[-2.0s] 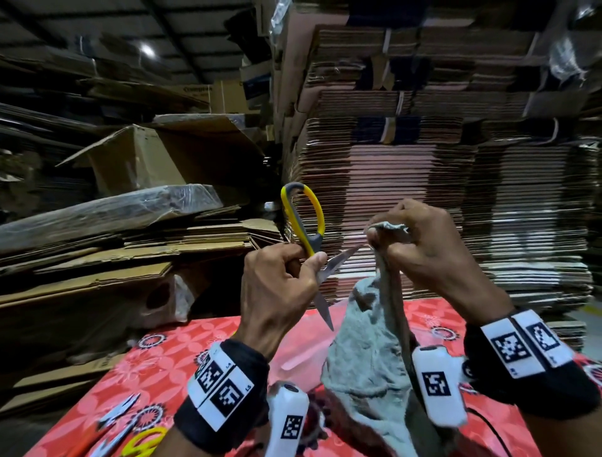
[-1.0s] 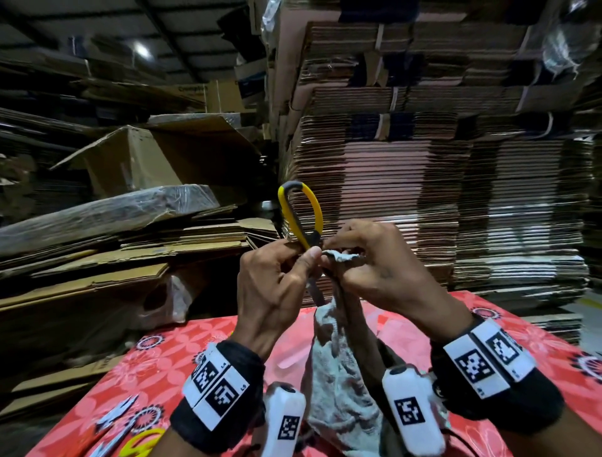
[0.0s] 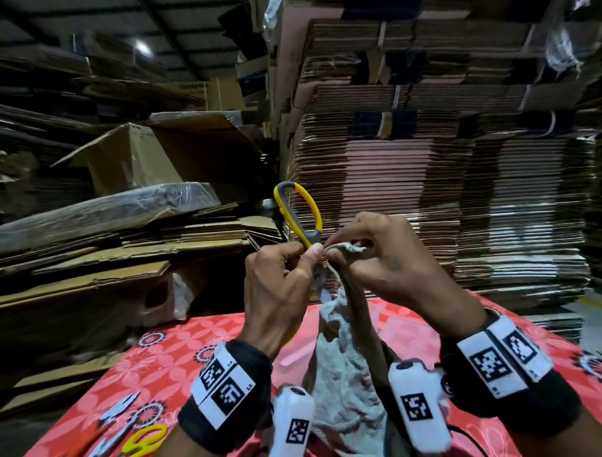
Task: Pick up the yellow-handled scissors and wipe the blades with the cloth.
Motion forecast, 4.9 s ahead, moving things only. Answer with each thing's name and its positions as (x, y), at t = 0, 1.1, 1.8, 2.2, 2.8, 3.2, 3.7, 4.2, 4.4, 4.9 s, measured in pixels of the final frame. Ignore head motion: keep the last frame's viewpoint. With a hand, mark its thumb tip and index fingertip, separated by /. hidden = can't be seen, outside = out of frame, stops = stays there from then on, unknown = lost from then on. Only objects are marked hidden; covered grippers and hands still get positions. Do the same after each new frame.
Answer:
large yellow-and-grey-handled scissors: (314, 247) (301, 263) (306, 270) (302, 267) (301, 270) (306, 272) (296, 268) (299, 266) (299, 269) (286, 260)
grey-green cloth: (350, 363) (361, 360) (363, 378) (369, 372) (361, 369) (366, 371) (359, 374) (361, 370) (354, 371) (359, 361)
left hand: (317, 244)/(313, 278) (290, 235)/(303, 253) (306, 238)/(314, 258) (293, 231)/(294, 259) (301, 236)/(305, 264) (306, 240)/(304, 274) (296, 233)/(298, 260) (294, 231)/(293, 266) (298, 234)/(297, 266) (272, 232)/(280, 248)
right hand: (332, 254)/(324, 243) (326, 250)/(318, 238) (324, 286)/(300, 274) (338, 271)/(323, 268) (312, 277)/(304, 270) (320, 285)/(311, 275) (309, 266)/(305, 259) (319, 272)/(318, 272) (309, 270)/(305, 261) (337, 245)/(339, 242)

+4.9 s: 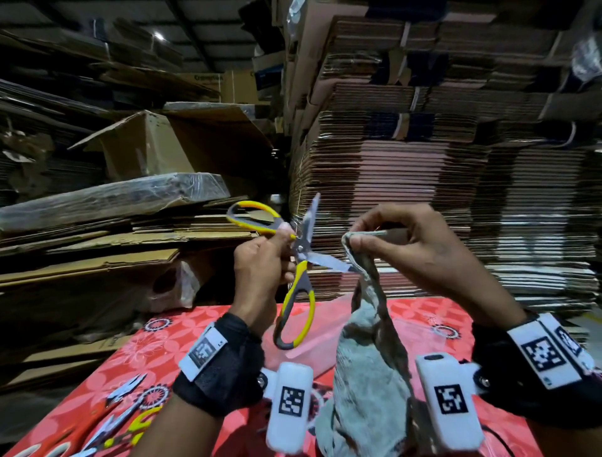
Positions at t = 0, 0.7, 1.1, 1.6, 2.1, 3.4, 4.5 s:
large yellow-and-grey-handled scissors: (299, 254) (300, 308) (273, 323) (275, 326) (271, 315) (274, 322) (270, 320)
grey-green cloth: (369, 358) (384, 412) (368, 424) (356, 446) (359, 445) (365, 415) (343, 427)
left hand: (286, 226)/(294, 242) (296, 299)/(290, 293) (267, 315)/(262, 311) (266, 318)/(258, 315) (234, 307)/(249, 287) (276, 324)/(279, 330) (282, 322)/(292, 321)
right hand: (352, 242)/(354, 240) (361, 284)/(366, 290) (310, 339)/(321, 339) (292, 369)/(307, 366) (300, 356)/(314, 356) (346, 309)/(334, 306) (292, 320)/(294, 303)

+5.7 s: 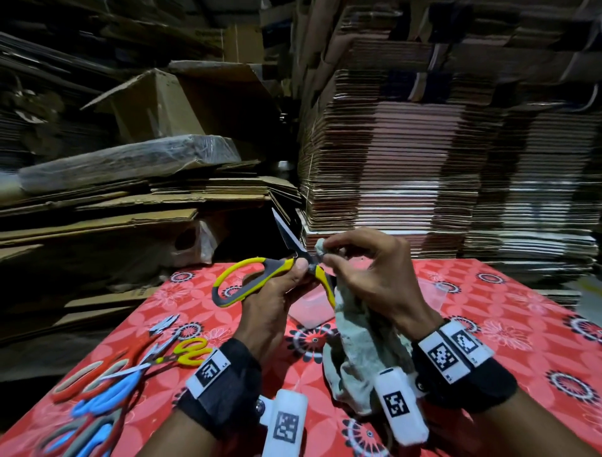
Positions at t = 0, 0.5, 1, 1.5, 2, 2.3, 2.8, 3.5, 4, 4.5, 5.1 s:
left hand: (304, 264)/(310, 263) (307, 264)/(313, 266) (308, 266)/(314, 271) (309, 269)/(318, 272) (304, 265)/(310, 263) (305, 265)/(314, 263) (307, 268)/(315, 269) (304, 268)/(310, 267) stops
right hand: (328, 259)/(326, 245) (336, 254)/(335, 240) (343, 249)/(341, 236) (351, 242)/(349, 232) (349, 242)/(342, 235) (319, 258)/(324, 255) (330, 258)/(328, 253) (336, 252)/(336, 252) (338, 251)/(339, 251) (346, 247)/(346, 244) (353, 245)/(352, 243)

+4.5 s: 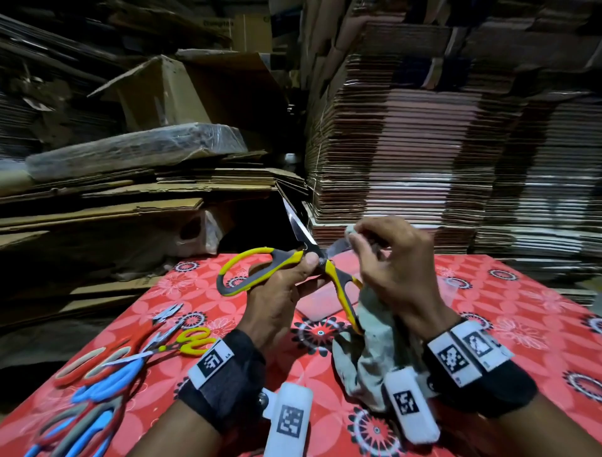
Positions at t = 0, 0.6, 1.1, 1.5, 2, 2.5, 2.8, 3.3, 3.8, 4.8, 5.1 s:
grey-green cloth: (375, 337) (381, 335) (383, 331) (379, 344) (382, 334) (384, 340) (378, 348) (376, 348) (380, 346) (377, 347) (382, 350)
right hand: (355, 237)/(356, 233) (363, 235)/(362, 233) (369, 227)/(368, 224) (345, 244)/(346, 237) (363, 231)/(362, 228) (352, 237)/(348, 230) (333, 255)/(330, 250) (341, 249)/(339, 248) (352, 243)/(350, 243) (333, 254)/(330, 254) (338, 267)/(335, 265)

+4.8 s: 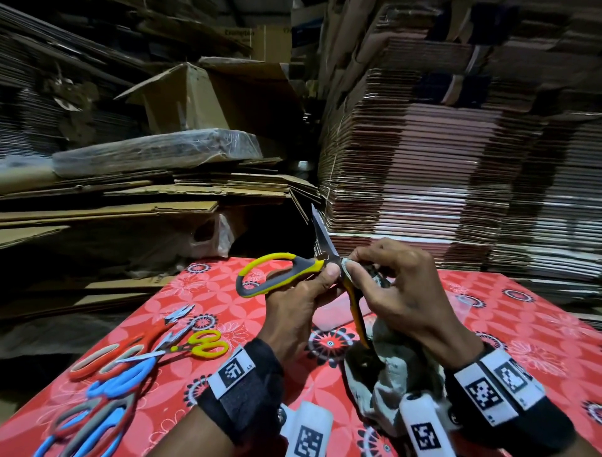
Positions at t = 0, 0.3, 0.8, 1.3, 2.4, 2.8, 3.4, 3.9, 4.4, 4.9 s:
large yellow-and-grey-handled scissors: (332, 264) (332, 269) (331, 263) (331, 265) (332, 269) (331, 268) (323, 263) (319, 258) (325, 266) (349, 289)
grey-green cloth: (390, 363) (397, 365) (399, 366) (401, 356) (396, 358) (393, 361) (399, 355) (397, 341) (396, 353) (393, 348)
left hand: (333, 269)/(334, 266) (333, 272)/(333, 271) (334, 267)/(338, 265) (332, 268)/(331, 267) (332, 270)/(330, 268) (332, 271)/(333, 270) (324, 266)/(325, 265) (320, 261)/(321, 258) (327, 267)/(328, 266) (346, 278)/(348, 289)
right hand: (349, 265)/(346, 265) (354, 278)/(350, 276) (346, 270)/(346, 265) (377, 248)/(379, 249) (371, 250)/(372, 253) (359, 258)/(360, 259) (376, 250)/(376, 252) (398, 234)/(400, 226) (374, 259)/(373, 249) (374, 247)/(375, 232)

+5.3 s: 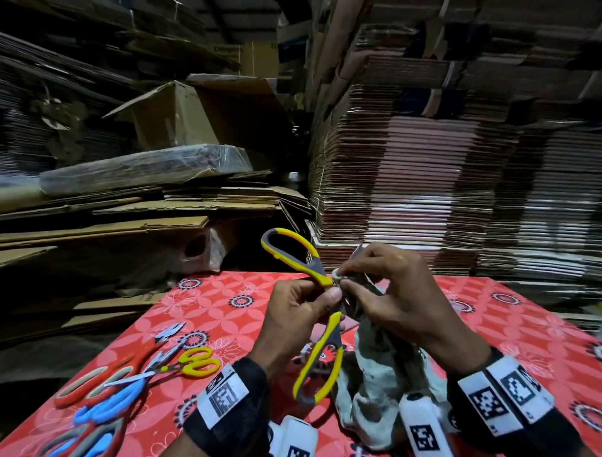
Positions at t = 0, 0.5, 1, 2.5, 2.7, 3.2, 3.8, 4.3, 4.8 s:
large yellow-and-grey-handled scissors: (337, 300) (343, 303) (344, 304) (301, 272) (308, 272) (340, 258) (353, 267) (329, 281) (359, 309)
grey-green cloth: (380, 369) (387, 362) (388, 362) (399, 387) stops
left hand: (333, 292)/(340, 297) (340, 297)/(341, 307) (343, 297)/(344, 305) (299, 268)/(300, 268) (305, 267)/(308, 270) (282, 264)/(290, 262) (332, 298)/(325, 306) (334, 283)/(338, 291) (358, 310)/(365, 317)
right hand: (343, 284)/(338, 275) (376, 255)/(375, 245) (380, 250)/(379, 239) (328, 290)/(337, 309) (323, 304)/(339, 327) (363, 281)/(374, 306) (363, 279)/(367, 300) (345, 281)/(350, 312) (371, 258)/(375, 281)

